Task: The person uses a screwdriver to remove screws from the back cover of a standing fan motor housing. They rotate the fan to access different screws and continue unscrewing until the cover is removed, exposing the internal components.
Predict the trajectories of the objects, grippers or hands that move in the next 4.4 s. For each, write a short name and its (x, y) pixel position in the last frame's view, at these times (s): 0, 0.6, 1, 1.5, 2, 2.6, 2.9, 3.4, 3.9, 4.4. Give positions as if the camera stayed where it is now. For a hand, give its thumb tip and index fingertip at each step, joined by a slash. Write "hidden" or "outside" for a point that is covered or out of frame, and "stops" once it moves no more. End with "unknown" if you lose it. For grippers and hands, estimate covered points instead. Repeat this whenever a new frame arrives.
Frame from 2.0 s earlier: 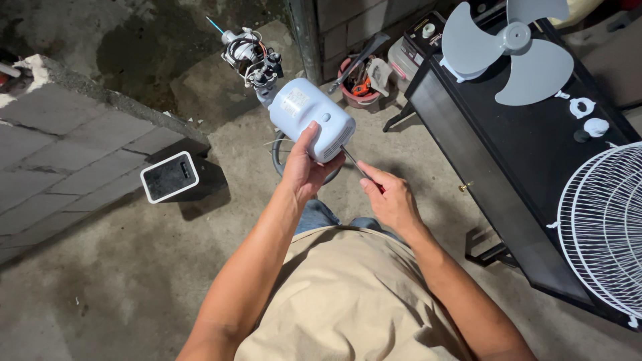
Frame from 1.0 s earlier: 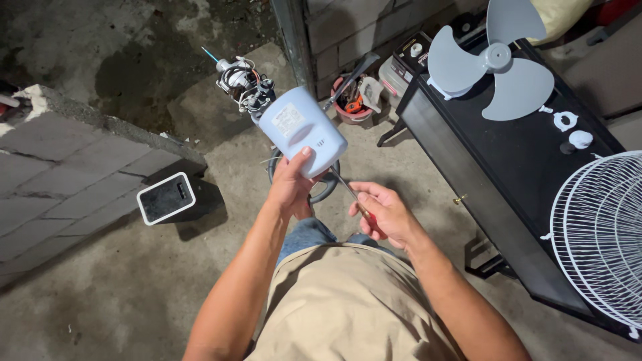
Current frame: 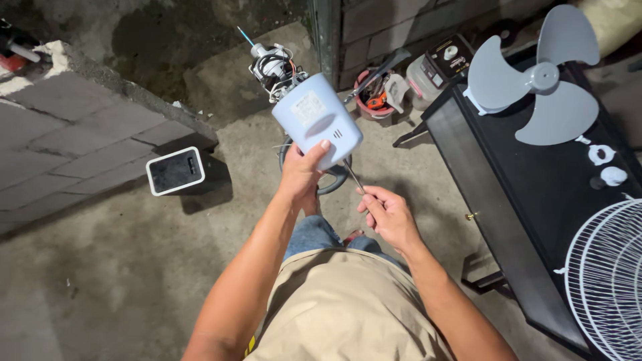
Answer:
light blue motor back cover: (317, 120) (302, 99) (293, 91) (287, 87) (284, 86) (282, 86) (282, 86) (281, 82) stops
red-handled screwdriver: (361, 188) (349, 163) (340, 153) (333, 146) (330, 144) stops
standing fan body with motor, pole and round base: (284, 90) (284, 90) (284, 90) (317, 133) (313, 130) (311, 131) (310, 129) (309, 127) (309, 126) (306, 122)
left hand: (324, 143)/(322, 130) (304, 110)/(315, 115) (293, 101)/(305, 106) (282, 94)/(298, 102) (279, 91)/(297, 101) (273, 95)/(293, 104) (268, 92)/(293, 103) (272, 92)/(288, 96) (271, 85)/(290, 92) (272, 85)/(287, 92)
right hand: (366, 199)/(357, 192) (352, 171)/(347, 166) (343, 161)/(338, 156) (336, 153)/(333, 149) (334, 149)/(331, 146) (330, 150)/(329, 147) (329, 149)/(328, 146) (329, 149)/(329, 144) (329, 145)/(331, 138) (327, 146)/(329, 138)

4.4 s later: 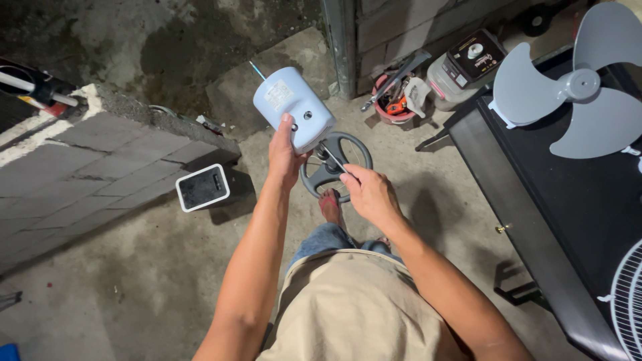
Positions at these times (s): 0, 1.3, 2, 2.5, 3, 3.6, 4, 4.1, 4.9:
standing fan body with motor, pole and round base: (321, 154) (326, 150) (328, 161) (326, 169) stops
left hand: (286, 116)/(301, 118) (295, 88)/(271, 85) (296, 89)/(275, 77) (299, 91)/(277, 77) (298, 93)/(276, 75) (294, 95)/(273, 76) (291, 96)/(272, 78) (292, 96)/(273, 79) (301, 107)/(273, 78)
right hand: (344, 176)/(346, 165) (345, 173)/(351, 162) (344, 167)/(341, 170) (349, 170)/(351, 178) (348, 171)/(354, 176) (348, 170)/(347, 176) (346, 176)/(346, 175) (348, 173)/(343, 175) (343, 178)/(348, 178)

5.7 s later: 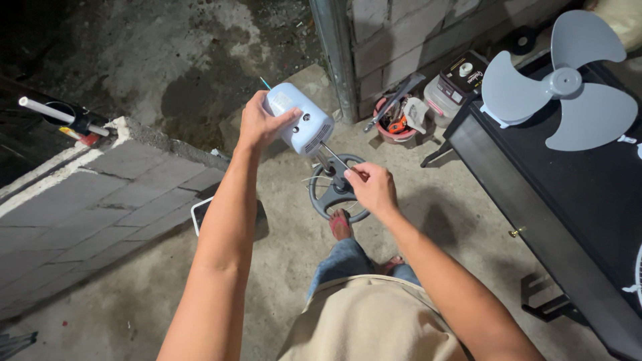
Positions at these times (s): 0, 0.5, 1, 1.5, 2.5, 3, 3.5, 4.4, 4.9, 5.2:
red-handled screwdriver: (347, 168) (344, 172) (341, 172) (342, 171) (346, 162) (345, 173) (349, 171) (346, 171) (338, 176) (335, 174)
left hand: (299, 113)/(277, 98) (299, 113)/(277, 93) (298, 121)/(277, 91) (299, 119)/(276, 87) (296, 110)/(281, 91) (295, 121)/(278, 103) (300, 125)/(280, 100) (311, 128)/(291, 124) (299, 132)/(292, 127) (297, 130)/(290, 125)
right hand: (346, 174)/(350, 173) (345, 175)/(347, 178) (343, 174)/(347, 181) (343, 173)/(347, 175) (345, 170)/(350, 169) (345, 176)/(348, 180) (348, 176)/(353, 179) (347, 179)/(353, 172) (338, 180)/(342, 181) (338, 176)/(338, 184)

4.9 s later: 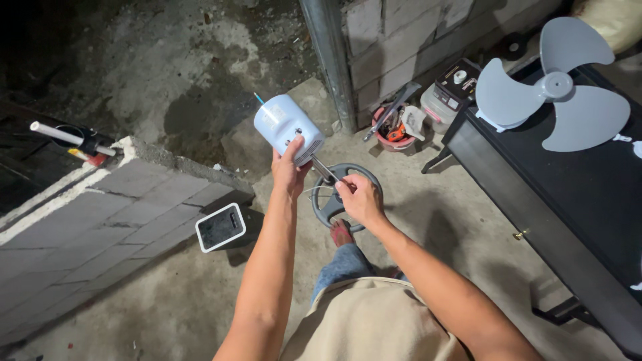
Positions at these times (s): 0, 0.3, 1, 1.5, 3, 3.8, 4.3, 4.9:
left hand: (299, 138)/(292, 133) (298, 136)/(290, 132) (302, 136)/(294, 131) (308, 147)/(291, 133) (302, 138)/(290, 130) stops
right hand: (338, 184)/(342, 185) (338, 180)/(338, 188) (337, 184)/(342, 185) (343, 187)/(346, 182) (343, 177)/(345, 173) (340, 177)/(340, 176) stops

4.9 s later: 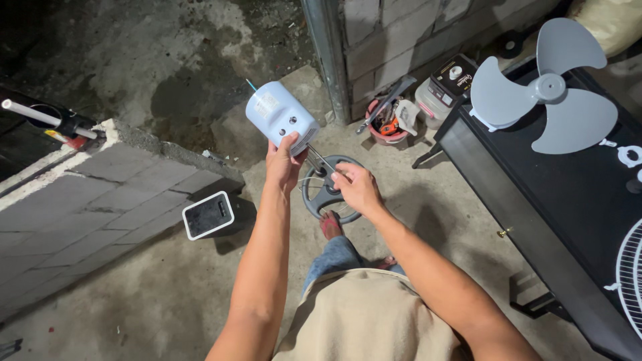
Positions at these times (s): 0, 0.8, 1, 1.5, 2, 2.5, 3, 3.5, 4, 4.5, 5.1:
light blue motor back cover: (282, 117) (288, 118) (288, 117) (285, 120) (287, 120) (289, 120) (289, 122) (290, 124) (292, 125) (291, 123) (269, 99)
red-handled screwdriver: (334, 170) (342, 173) (341, 171) (337, 172) (338, 174) (338, 173) (340, 176) (343, 178) (345, 181) (341, 176) (319, 145)
left hand: (294, 136)/(287, 127) (300, 125)/(280, 116) (300, 126)/(279, 118) (298, 126)/(279, 119) (299, 127)/(282, 119) (299, 128)/(283, 119) (302, 136)/(279, 125) (303, 141)/(288, 131) (304, 141)/(288, 132) (302, 139)/(288, 131) (276, 106)/(276, 104)
right hand: (334, 177)/(337, 173) (342, 180)/(348, 171) (341, 180)/(348, 169) (343, 175)/(343, 180) (339, 176)/(341, 179) (339, 176)/(341, 181) (342, 179)/(341, 184) (344, 182)/(343, 182) (345, 186)/(348, 179) (343, 182)/(346, 173) (319, 151)/(322, 144)

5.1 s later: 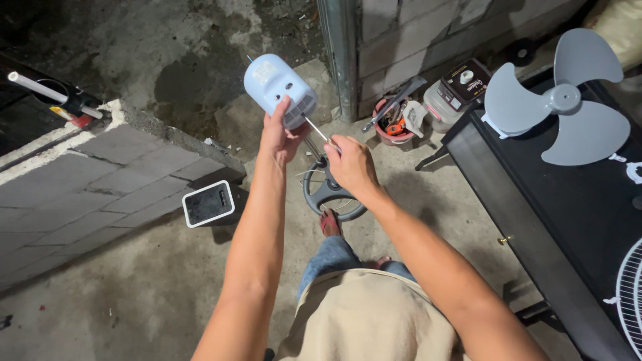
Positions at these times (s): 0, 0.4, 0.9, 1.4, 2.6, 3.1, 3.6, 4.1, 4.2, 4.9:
light blue motor back cover: (279, 90) (271, 80) (262, 79) (250, 55) (236, 37) (267, 69) (292, 84) stops
red-handled screwdriver: (328, 141) (319, 128) (305, 121) (279, 80) (238, 27) (262, 64) (283, 94) (294, 93) stops
standing fan body with motor, pole and round base: (313, 149) (307, 144) (295, 140) (286, 124) (275, 122) (291, 155) (316, 167) (313, 163) stops
left hand: (285, 99)/(285, 97) (266, 93)/(279, 94) (294, 113)/(265, 96) (274, 81)/(242, 68) (251, 67)/(249, 63) (277, 99)/(255, 84) (304, 112)/(287, 102) (314, 99)/(272, 96) (313, 98)/(271, 96) (305, 100)/(279, 97)
right hand: (327, 147)/(331, 141) (317, 133)/(321, 127) (305, 127)/(310, 118) (280, 87)/(283, 81) (244, 27)/(240, 18) (264, 66)/(263, 58) (287, 100)/(282, 88) (299, 100)/(295, 90) stops

